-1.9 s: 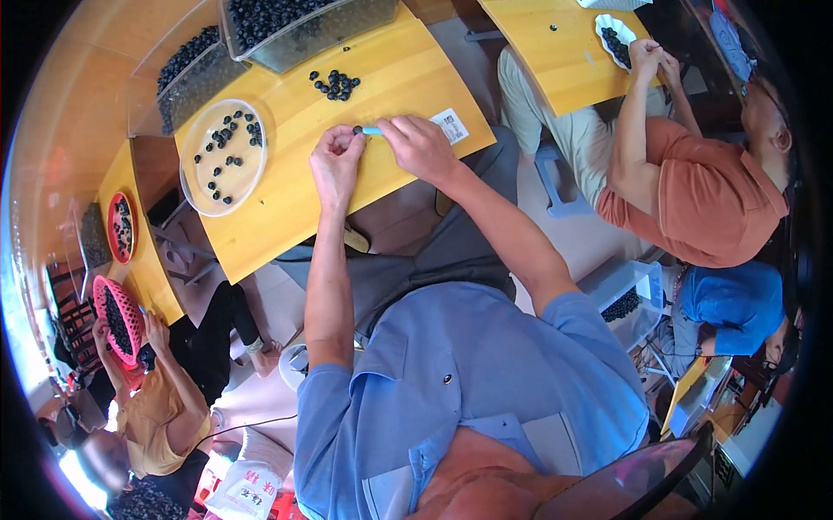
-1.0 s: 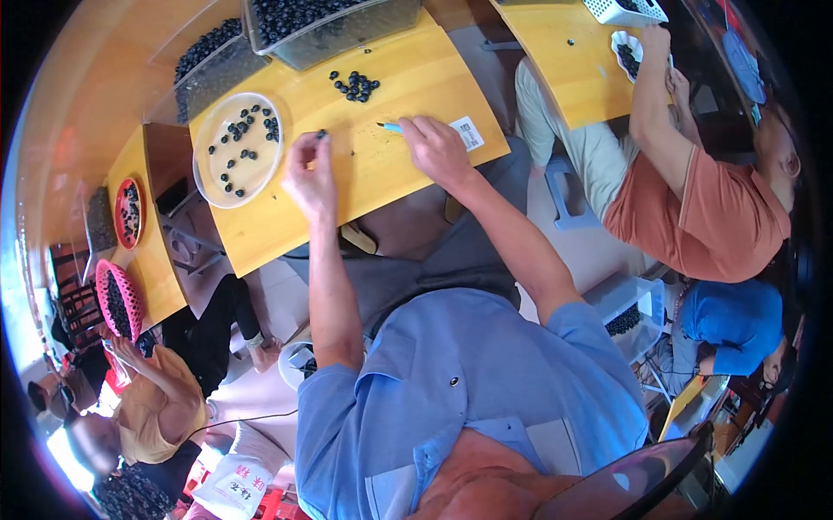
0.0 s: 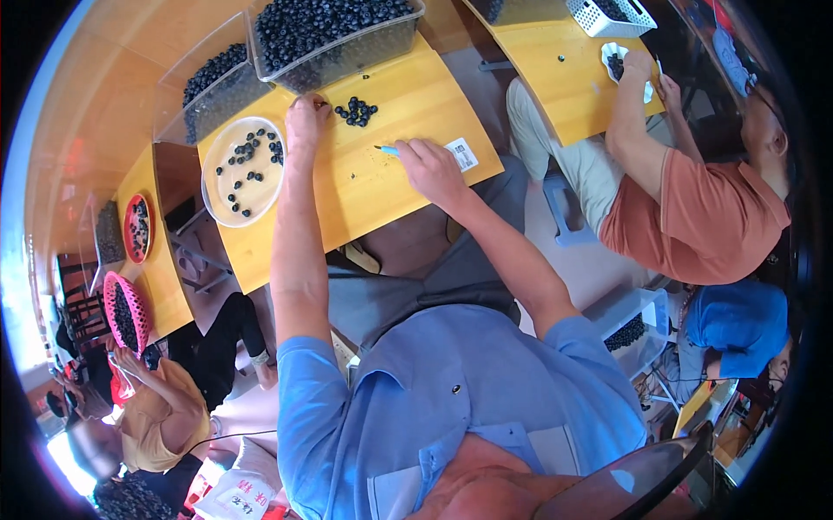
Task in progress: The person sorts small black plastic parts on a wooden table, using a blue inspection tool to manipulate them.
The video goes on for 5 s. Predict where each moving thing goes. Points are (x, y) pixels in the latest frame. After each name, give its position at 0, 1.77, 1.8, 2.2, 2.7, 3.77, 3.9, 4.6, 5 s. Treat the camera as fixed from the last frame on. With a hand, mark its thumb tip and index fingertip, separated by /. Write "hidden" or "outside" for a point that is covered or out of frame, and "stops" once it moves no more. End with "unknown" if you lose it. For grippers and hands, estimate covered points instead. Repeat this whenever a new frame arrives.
small black plastic part: (323, 103) (370, 160) (370, 160) (358, 157) hidden hidden hidden hidden hidden
small black plastic part: (338, 109) (338, 109) (338, 109) (338, 109) (338, 109) (333, 143) (339, 147) (361, 156) (369, 159)
left hand: (329, 105)/(322, 102) (373, 164)/(357, 145) (373, 164)/(357, 146) (361, 162)/(345, 150) (270, 146)/(268, 128) (337, 146)/(333, 135) (342, 151)/(337, 139) (363, 161)/(356, 154) (373, 163)/(357, 149)

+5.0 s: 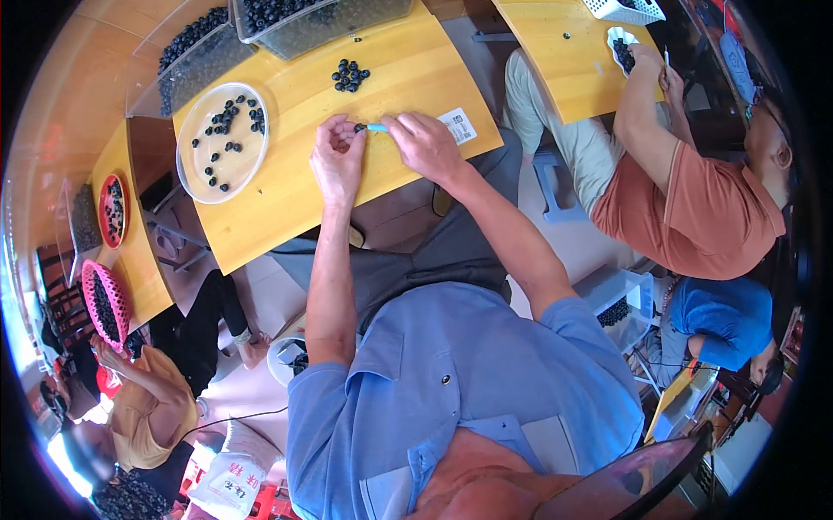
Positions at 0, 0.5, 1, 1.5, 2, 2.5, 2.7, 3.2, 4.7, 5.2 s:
small black plastic part: (359, 127) (361, 129) (277, 132) hidden hidden hidden hidden hidden hidden hidden
small black plastic part: (336, 77) (336, 77) (336, 77) (336, 76) (320, 101) (343, 122) (347, 128) (351, 126) (262, 127) hidden
left hand: (363, 131)/(346, 116) (364, 132)/(345, 116) (280, 137)/(273, 133) (328, 95)/(334, 78) (329, 103)/(318, 94) (349, 128)/(343, 115) (356, 130)/(348, 117) (355, 131)/(348, 119) (266, 133)/(258, 129) (341, 95)/(335, 84)

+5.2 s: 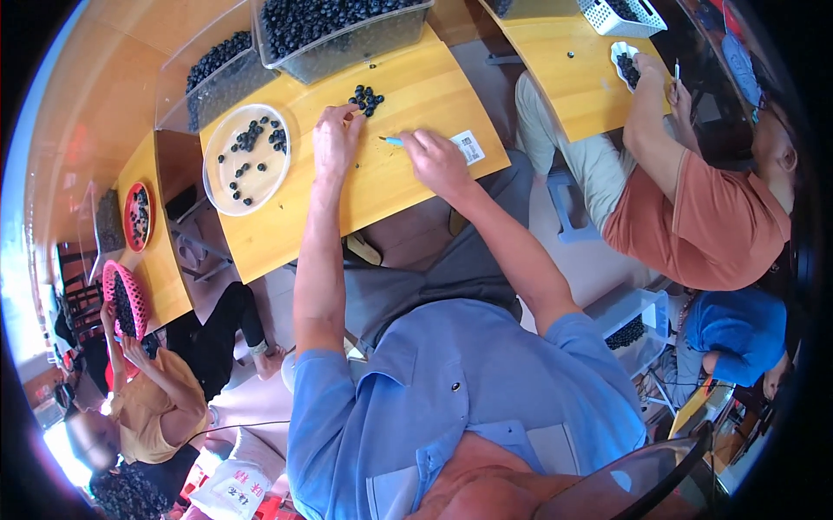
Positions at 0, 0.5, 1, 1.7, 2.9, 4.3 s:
small black plastic part: (368, 112) (368, 119) (363, 121) (379, 145) hidden hidden
small black plastic part: hidden hidden (355, 100) (355, 100) (355, 100) (380, 139)
left hand: (360, 117)/(355, 108) (369, 123)/(361, 118) (365, 126)/(357, 120) (381, 149)/(373, 146) (303, 132)/(295, 117) (383, 145)/(374, 139)

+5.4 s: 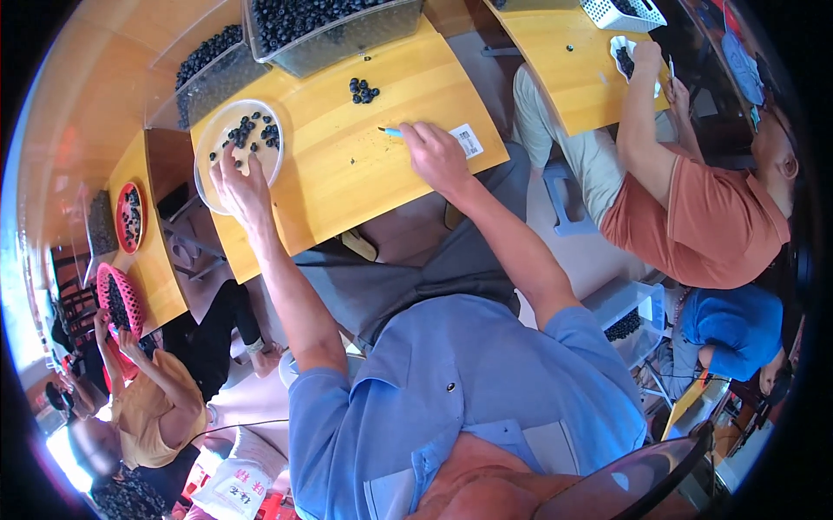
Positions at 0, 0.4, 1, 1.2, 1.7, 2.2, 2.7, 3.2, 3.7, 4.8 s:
small black plastic part: hidden hidden (350, 102) (350, 102) (350, 102) (350, 102) (350, 102) (364, 103) (361, 138) (374, 141)
left hand: (245, 156)/(235, 147) (358, 88)/(343, 76) (365, 138)/(359, 132) (375, 142)/(367, 137) (378, 142)/(369, 138) (366, 143)/(359, 139) (259, 145)/(243, 136) (369, 107)/(362, 99) (366, 143)/(360, 135) (376, 145)/(368, 139)

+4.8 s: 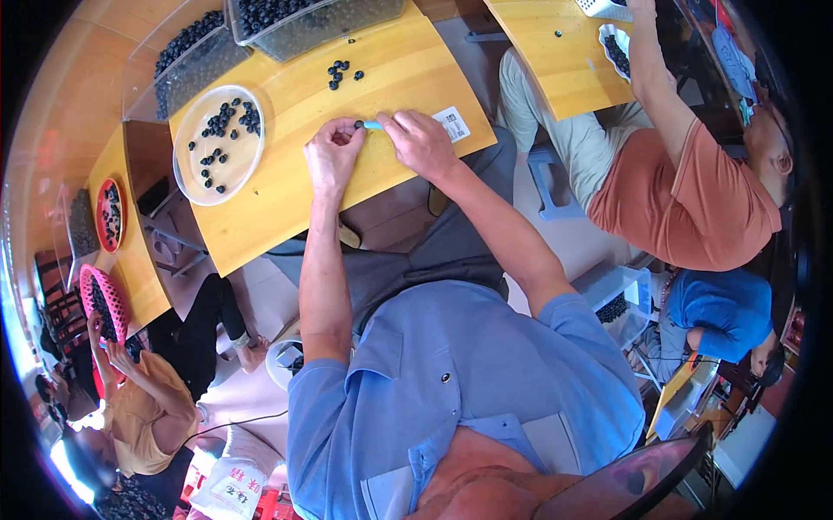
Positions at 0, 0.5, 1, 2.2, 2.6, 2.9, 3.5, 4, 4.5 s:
small black plastic part: (359, 125) (314, 126) hidden hidden hidden hidden hidden hidden hidden
small black plastic part: (333, 84) (333, 84) (333, 84) (339, 109) (361, 118) (361, 119) (354, 120) (278, 123) hidden
left hand: (361, 128)/(353, 123) (316, 132)/(307, 127) (309, 101)/(309, 86) (344, 114)/(336, 107) (365, 123)/(355, 119) (363, 124)/(354, 120) (360, 125)/(350, 121) (283, 127)/(274, 125) (350, 78)/(346, 71)

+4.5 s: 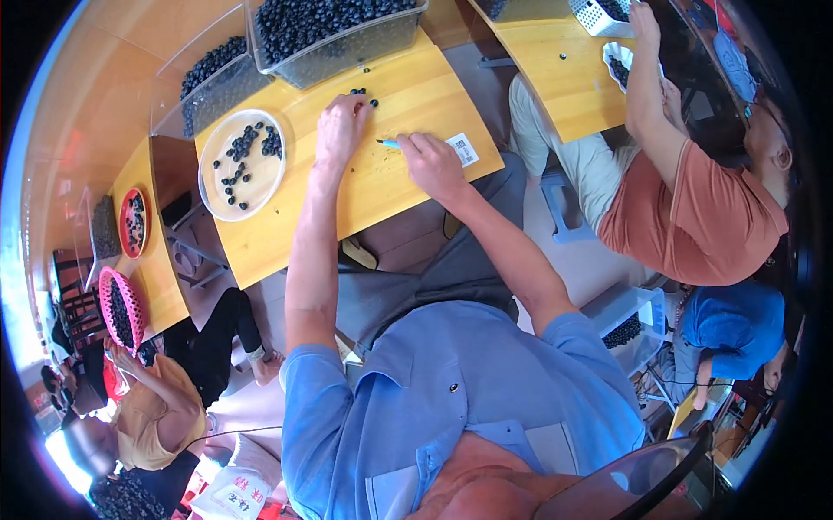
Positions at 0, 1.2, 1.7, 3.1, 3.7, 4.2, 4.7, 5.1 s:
small black plastic part: (374, 103) (371, 148) (375, 149) hidden hidden hidden hidden hidden
small black plastic part: (358, 102) (358, 102) (358, 102) (359, 104) (356, 116) (351, 118) (352, 149) (365, 152)
left hand: (366, 106)/(363, 98) (374, 152)/(366, 149) (378, 153)/(369, 149) (351, 107)/(361, 96) (350, 118)/(355, 110) (353, 122)/(355, 112) (357, 153)/(351, 146) (368, 157)/(361, 151)

